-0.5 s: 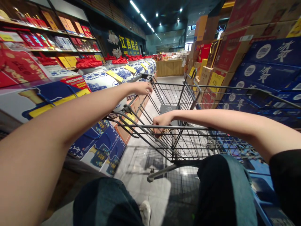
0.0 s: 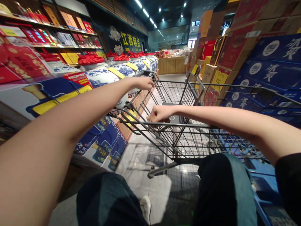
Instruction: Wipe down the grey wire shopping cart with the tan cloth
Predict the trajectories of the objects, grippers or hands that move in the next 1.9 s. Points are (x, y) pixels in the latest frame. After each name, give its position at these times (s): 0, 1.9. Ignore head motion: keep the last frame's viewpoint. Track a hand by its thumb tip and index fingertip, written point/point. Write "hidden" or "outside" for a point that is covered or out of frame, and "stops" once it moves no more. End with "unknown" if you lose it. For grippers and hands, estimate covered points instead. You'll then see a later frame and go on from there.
tan cloth: (152, 119) (155, 81)
left hand: (150, 90)/(154, 89) (158, 87)/(154, 86)
right hand: (154, 127)/(155, 128) (171, 89)/(169, 92)

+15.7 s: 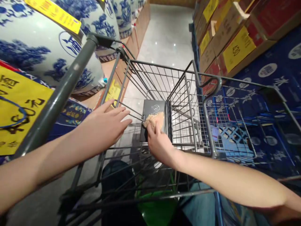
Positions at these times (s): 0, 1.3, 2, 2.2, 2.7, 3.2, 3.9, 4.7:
tan cloth: (155, 121) (150, 113) (160, 113) (153, 113) (159, 109) (153, 116) (152, 113) (161, 113)
left hand: (123, 127)/(129, 123) (128, 129)/(133, 128) (128, 129)/(133, 133) (127, 129)/(132, 131) (128, 128)/(132, 131) (127, 128)/(133, 131) (128, 128)/(133, 130) (129, 126)/(133, 130)
right hand: (147, 143)/(145, 135) (148, 127)/(144, 116) (157, 127)/(154, 115) (155, 129)/(149, 117) (154, 123)/(150, 111) (152, 133)/(146, 120) (152, 132)/(148, 119) (148, 126)/(154, 116)

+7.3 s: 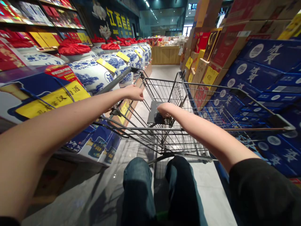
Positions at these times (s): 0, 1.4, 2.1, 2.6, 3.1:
tan cloth: (165, 116) (149, 120) (149, 112) (156, 111) (162, 110)
left hand: (144, 100)/(140, 101) (145, 100)/(141, 99) (144, 100)/(141, 100) (143, 99)/(141, 100) (159, 107)/(161, 104)
right hand: (157, 115)/(160, 114) (152, 124)/(151, 123) (147, 123)/(148, 117) unknown

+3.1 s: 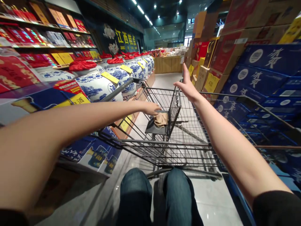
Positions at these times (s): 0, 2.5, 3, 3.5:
tan cloth: (161, 119) hidden (162, 126) (165, 134)
right hand: (170, 84)/(175, 66) (187, 74)/(178, 85) (186, 75)/(178, 86) (185, 76)/(178, 86)

